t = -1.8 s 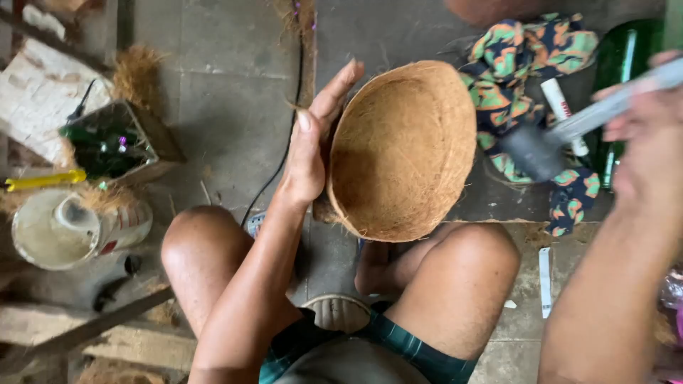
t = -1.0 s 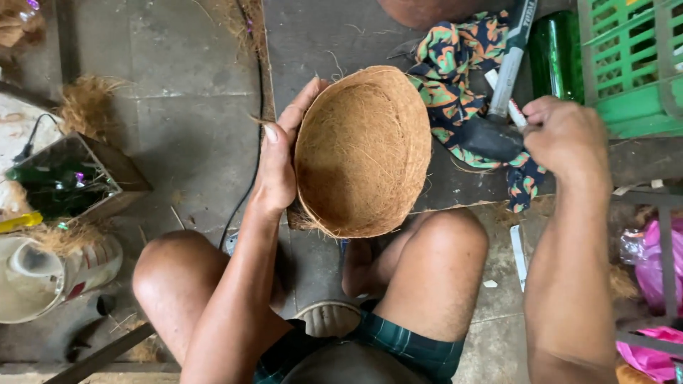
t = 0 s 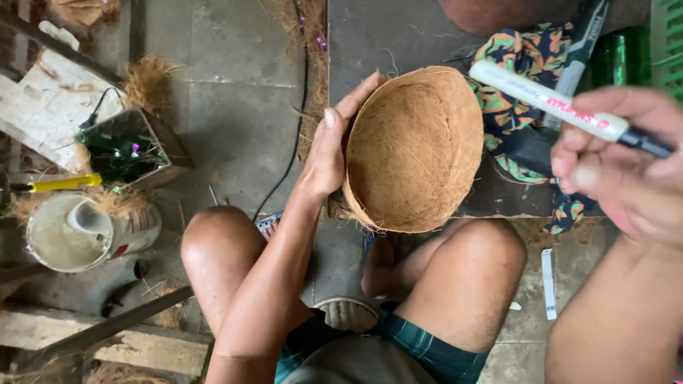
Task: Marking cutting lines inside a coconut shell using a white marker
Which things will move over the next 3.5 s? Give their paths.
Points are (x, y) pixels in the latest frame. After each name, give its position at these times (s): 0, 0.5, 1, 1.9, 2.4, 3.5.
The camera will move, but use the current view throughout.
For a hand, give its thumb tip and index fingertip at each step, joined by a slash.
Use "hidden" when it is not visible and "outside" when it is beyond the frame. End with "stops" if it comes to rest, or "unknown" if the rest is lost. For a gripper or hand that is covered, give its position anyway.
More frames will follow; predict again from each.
white marker with black cap: (569, 109) (401, 147) (396, 170) (396, 125) (380, 164) (387, 97)
left hand: (330, 111)/(375, 78) (361, 113)/(377, 79) stops
right hand: (572, 175)/(586, 106) (418, 134)/(408, 147) (388, 160)/(397, 157) (400, 127)/(401, 134) (413, 138)/(390, 122) (401, 62)/(440, 103)

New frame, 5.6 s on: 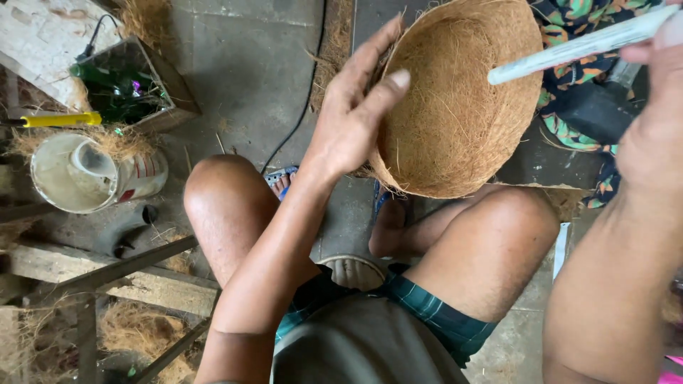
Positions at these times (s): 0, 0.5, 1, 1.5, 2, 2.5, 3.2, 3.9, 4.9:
brown coconut fiber bowl: (457, 98) (453, 119) (439, 120) (435, 118) (431, 122) (449, 120) (454, 121) (455, 114) (458, 99)
white marker with black cap: hidden (510, 44) (438, 48) (419, 55) (408, 61) (496, 35) (542, 28) (546, 35) (438, 14)
left hand: (399, 78)/(398, 21) (428, 44)/(453, 21) (401, 28)/(456, 32) (401, 30)/(451, 27) (395, 29)/(448, 31) (413, 11)/(470, 28) outside/(474, 11) outside/(516, 33) (395, 26)/outside

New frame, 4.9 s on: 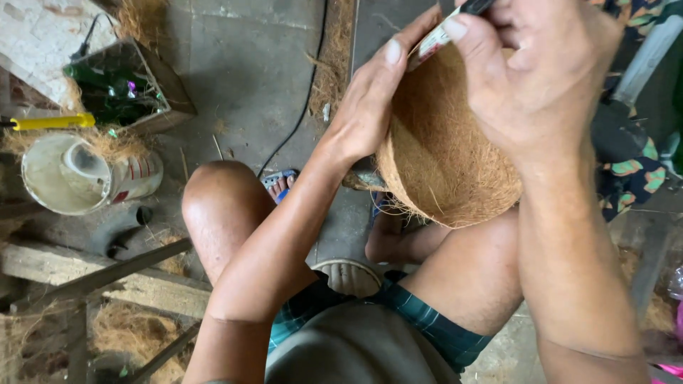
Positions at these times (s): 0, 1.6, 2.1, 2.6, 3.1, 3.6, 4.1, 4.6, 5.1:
brown coconut fiber bowl: (461, 119) (462, 117) (463, 118) (485, 118) (485, 119) (485, 120) (472, 139) stops
white marker with black cap: (443, 35) (519, 17) (484, 23) (584, 39) (458, 31) (451, 37) (517, 86) (439, 98) (410, 117)
left hand: (399, 47)/(433, 14) (410, 11)/outside (441, 5)/(480, 14) (400, 69)/(410, 2) (395, 28)/(441, 13) (417, 33)/(451, 23) (372, 82)/(399, 53) (355, 89)/(413, 56) (373, 97)/(431, 74)
right hand: (460, 6)/(488, 14) outside/(572, 32) outside/(539, 41) (647, 25)/(626, 17) (464, 9)/(495, 8) (459, 19)/(477, 25) (540, 65)/(551, 35) (446, 81)/(465, 65) (407, 114)/(412, 99)

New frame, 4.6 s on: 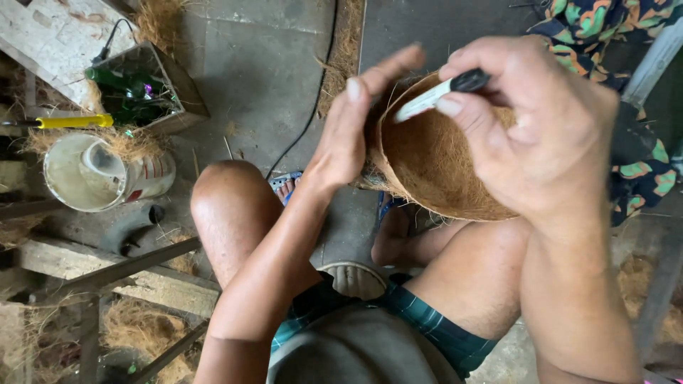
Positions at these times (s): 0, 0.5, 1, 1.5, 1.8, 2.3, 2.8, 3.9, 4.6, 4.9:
brown coconut fiber bowl: (475, 144) (475, 141) (476, 142) (488, 106) (486, 101) (482, 96) (479, 103) (486, 111) stops
white marker with black cap: (438, 96) (409, 115) (523, 111) (476, 122) (427, 113) (415, 122) (543, 80) (417, 144) (423, 118) (443, 125)
left hand: (355, 88)/(414, 57) (373, 95)/(432, 75) (400, 119)/(425, 64) (369, 133)/(375, 71) (375, 120)/(407, 59) (372, 122)/(406, 59) (350, 105)/(393, 44) (377, 142)/(415, 76) stops
right hand: (444, 80)/(462, 64) (406, 112)/(411, 98) (543, 98)/(563, 80) (486, 119)/(500, 92) (437, 108)/(438, 85) (414, 125)/(415, 104) (571, 62)/(595, 39) (421, 150)/(422, 125) (421, 119)/(421, 101) (449, 135)/(455, 102)

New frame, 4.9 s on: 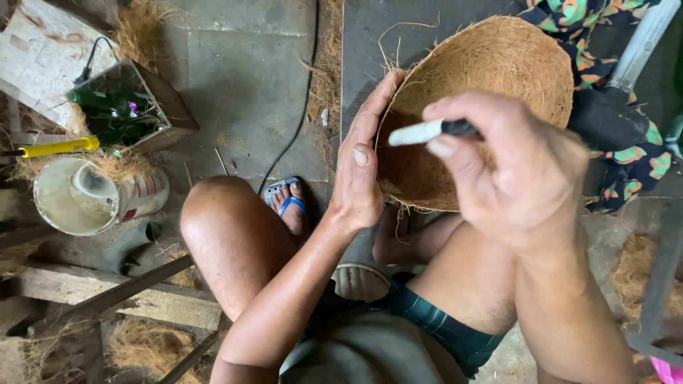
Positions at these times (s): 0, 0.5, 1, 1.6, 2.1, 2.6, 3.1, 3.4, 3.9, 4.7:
brown coconut fiber bowl: (475, 113) (474, 114) (475, 114) (473, 120) (473, 116) (474, 114) (475, 114) (474, 115) (475, 116) (458, 121)
white marker with black cap: (429, 131) (515, 108) (416, 106) (464, 85) (433, 89) (447, 78) (428, 76) (437, 78) (618, 107) (413, 108)
left hand: (359, 151)/(393, 78) (344, 150)/(379, 73) (368, 121)/(408, 63) (363, 110)/(409, 52) (370, 109)/(417, 53) (368, 104)/(414, 50) (375, 92)/(429, 51) (377, 95)/(425, 47) (411, 106)/(411, 29) (354, 113)/(394, 59)
right hand: (436, 142)/(441, 107) (536, 96)/(560, 72) (425, 102)/(426, 80) (470, 69)/(488, 45) (435, 81)/(442, 61) (452, 70)/(469, 46) (437, 63)/(446, 46) (442, 70)/(454, 51) (680, 114)/(678, 92) (423, 103)/(427, 81)

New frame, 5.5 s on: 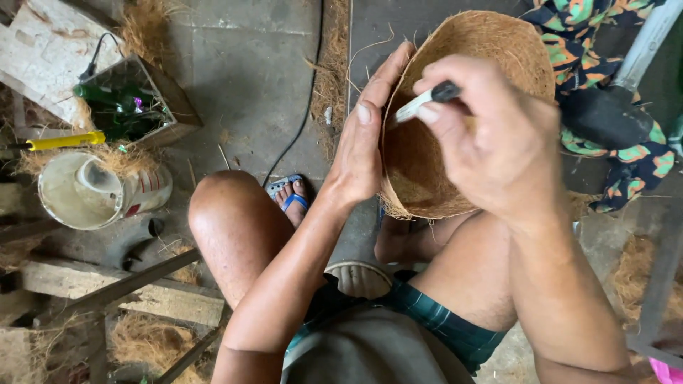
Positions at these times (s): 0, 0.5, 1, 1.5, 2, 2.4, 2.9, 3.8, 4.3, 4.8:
brown coconut fiber bowl: (467, 115) (468, 114) (465, 116) (462, 117) (468, 117) (476, 119) (483, 117) (488, 115) stops
white marker with black cap: (424, 102) (433, 71) (498, 45) (446, 63) (574, 90) (518, 72) (454, 46) (469, 42) (454, 52) (496, 28)
left hand: (364, 108)/(402, 49) (380, 85)/(422, 36) (364, 68)/(414, 21) (376, 69)/(427, 29) (364, 80)/(403, 32) (360, 120)/(385, 55) (399, 77)/(427, 26) (403, 61)/(438, 16) (407, 69)/(444, 14) (406, 42)/(450, 7)
right hand: (429, 97)/(433, 76) (433, 63)/(441, 45) (503, 25)/(533, 3) (453, 51)/(463, 36) (595, 67)/(622, 44) (533, 50)/(559, 30) (458, 43)/(458, 28) (478, 21)/(491, 31) (461, 45)/(466, 28) outside/(525, 29)

